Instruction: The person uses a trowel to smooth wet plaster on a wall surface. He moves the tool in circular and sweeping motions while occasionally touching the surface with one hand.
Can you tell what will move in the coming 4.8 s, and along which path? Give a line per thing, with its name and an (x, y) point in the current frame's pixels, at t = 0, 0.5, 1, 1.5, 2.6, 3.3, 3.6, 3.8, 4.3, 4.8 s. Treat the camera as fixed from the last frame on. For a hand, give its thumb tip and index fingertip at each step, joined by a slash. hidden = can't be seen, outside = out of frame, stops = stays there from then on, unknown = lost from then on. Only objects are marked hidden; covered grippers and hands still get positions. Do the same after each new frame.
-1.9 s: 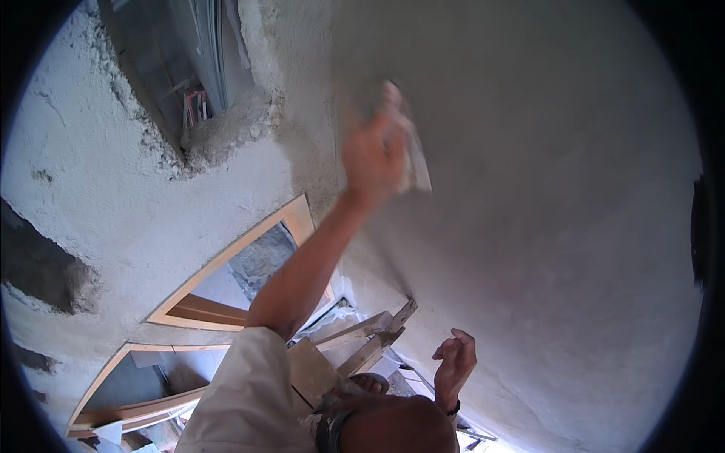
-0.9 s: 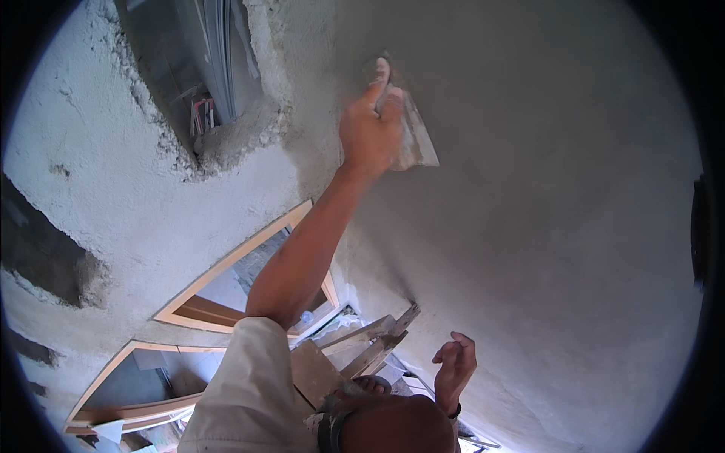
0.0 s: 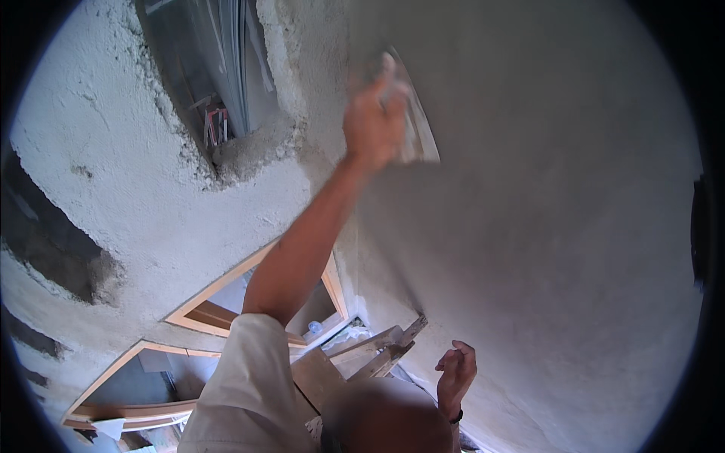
rectangular steel plastering trowel: (402, 113) (397, 88) (385, 75) (384, 50) (414, 247) (528, 205) (512, 299) (576, 314) (577, 353) (652, 346)
left hand: (405, 79)/(386, 56) (400, 63)/(383, 38) (392, 48)/(372, 30) (383, 22)/(363, 7) (418, 237)/(407, 214) (537, 220)/(542, 170) (518, 314)/(535, 284) (569, 345)/(595, 305) (567, 396)/(591, 345) (572, 384)/(608, 339)
right hand: (453, 352)/(452, 345) (445, 351)/(444, 344) (450, 353)/(450, 346) (440, 347)/(441, 341) (434, 352)/(434, 346) (493, 358)/(494, 352) (505, 353)/(505, 347) (526, 375)/(535, 369) (553, 366)/(589, 363) (643, 357)/(671, 335)

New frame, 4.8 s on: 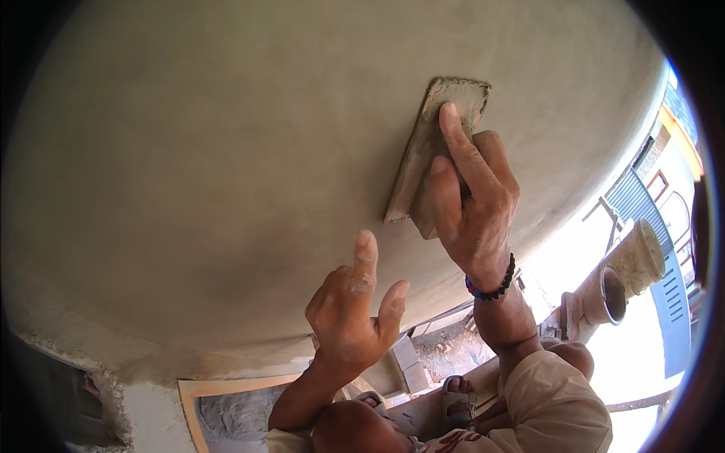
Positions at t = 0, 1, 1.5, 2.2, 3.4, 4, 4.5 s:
rectangular steel plastering trowel: (438, 156) (469, 136) (537, 106) outside hidden hidden (577, 135)
left hand: (404, 286)/(369, 234) (400, 216)/(415, 159) (446, 119)/(490, 40) unknown
right hand: (444, 173)/(448, 119) (476, 144)/(471, 96) (536, 118)/(547, 78) unknown

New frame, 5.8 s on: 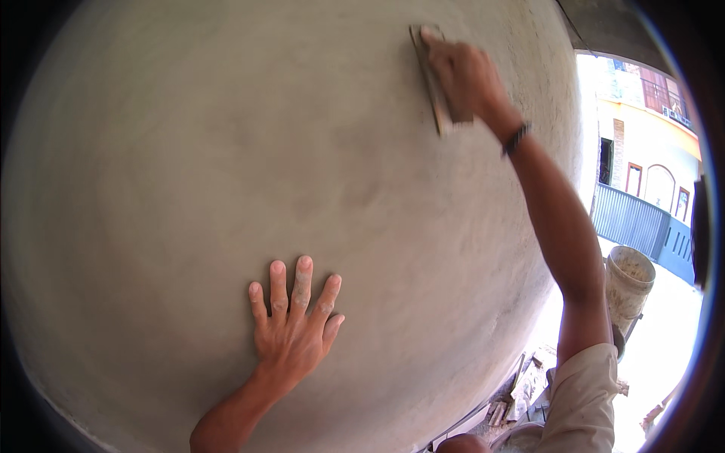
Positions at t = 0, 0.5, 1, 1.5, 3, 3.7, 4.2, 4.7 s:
rectangular steel plastering trowel: (439, 79) (436, 98) (462, 319) (473, 218) (455, 335) (465, 306) (528, 312) (560, 430)
left hand: (334, 317)/(337, 275) (339, 323)/(343, 283) (343, 321)/(349, 283) (349, 328)/(358, 292) (428, 323)/(451, 295) (416, 364)/(438, 340) (479, 295)/(495, 269) (420, 421)/(427, 411)
right hand: (441, 60)/(432, 43) (439, 63)/(435, 47) (465, 306)/(475, 286) (473, 208)/(473, 184) (459, 331)/(468, 315) (473, 302)/(480, 287) (535, 290)/(531, 282) (568, 416)/(559, 415)

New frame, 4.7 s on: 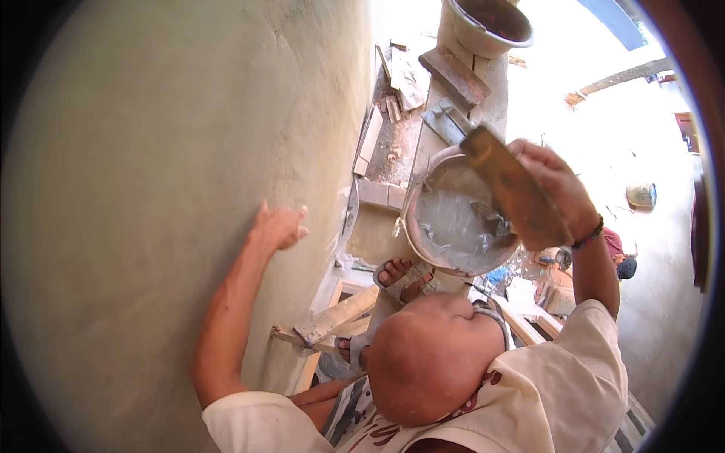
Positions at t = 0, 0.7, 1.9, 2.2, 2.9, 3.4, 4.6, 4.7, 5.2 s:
rectangular steel plastering trowel: (515, 189) (458, 243) (162, 179) (197, 146) (208, 221) (248, 36) (228, 67) (224, 130) (243, 117)
left hand: (297, 225)/(295, 202) (299, 291)/(290, 261) (309, 295)/(300, 267) (309, 299)/(301, 272) (312, 302)/(305, 275) (202, 348)/(180, 330) (137, 389)/(112, 388) stops
right hand: (519, 160)/(497, 155) (450, 226)/(446, 229) (178, 182)/(157, 148) (202, 142)/(181, 111) (201, 196)/(179, 177) (233, 13)/outside (234, 67)/(220, 45) (231, 105)/(214, 82) (237, 88)/(217, 75)

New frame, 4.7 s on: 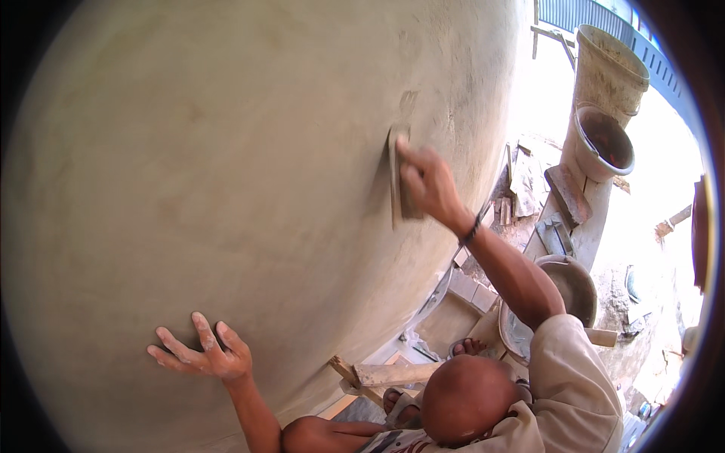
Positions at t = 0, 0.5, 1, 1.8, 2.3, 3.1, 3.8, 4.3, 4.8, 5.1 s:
rectangular steel plastering trowel: (403, 177) (421, 174) (407, 193) (424, 114) (427, 94) (415, 117) (400, 147) (403, 159) (389, 142) (423, 126)
left hand: (216, 325)/(192, 309) (215, 325)/(194, 309) (219, 326)/(199, 311) (222, 324)/(205, 308) (224, 322)/(205, 306) (225, 319)/(206, 302) (225, 318)/(207, 302) stops
right hand: (416, 161)/(406, 137) (426, 150)/(410, 132) (413, 173)/(397, 148) (427, 111)/(414, 77) (429, 88)/(419, 53) (417, 112)/(414, 86) (401, 146)/(396, 118) (409, 144)/(407, 126) (400, 129)/(400, 99) (425, 108)/(431, 87)

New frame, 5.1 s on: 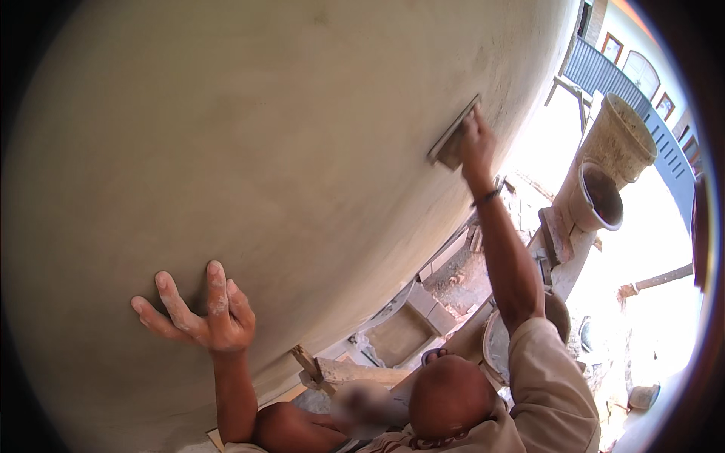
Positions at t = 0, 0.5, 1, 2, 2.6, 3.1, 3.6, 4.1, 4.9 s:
rectangular steel plastering trowel: (455, 136) (427, 129) (456, 105) (471, 75) (425, 85) (421, 88) (302, 71) (301, 232) (366, 206)
left hand: (223, 287)/(208, 263) (219, 287)/(209, 265) (229, 289)/(218, 265) (226, 284)/(211, 261) (228, 285)/(215, 261) (232, 286)/(223, 263) (231, 286)/(224, 265) (235, 288)/(238, 269) (246, 327)/(236, 298)
right hand: (463, 121)/(473, 104) (442, 113)/(446, 83) (465, 91)/(470, 66) (493, 29)/(483, 27) (446, 53)/(443, 31) (438, 75)/(433, 44) (342, 76)/(313, 24) (318, 234)/(287, 216) (352, 227)/(347, 196)

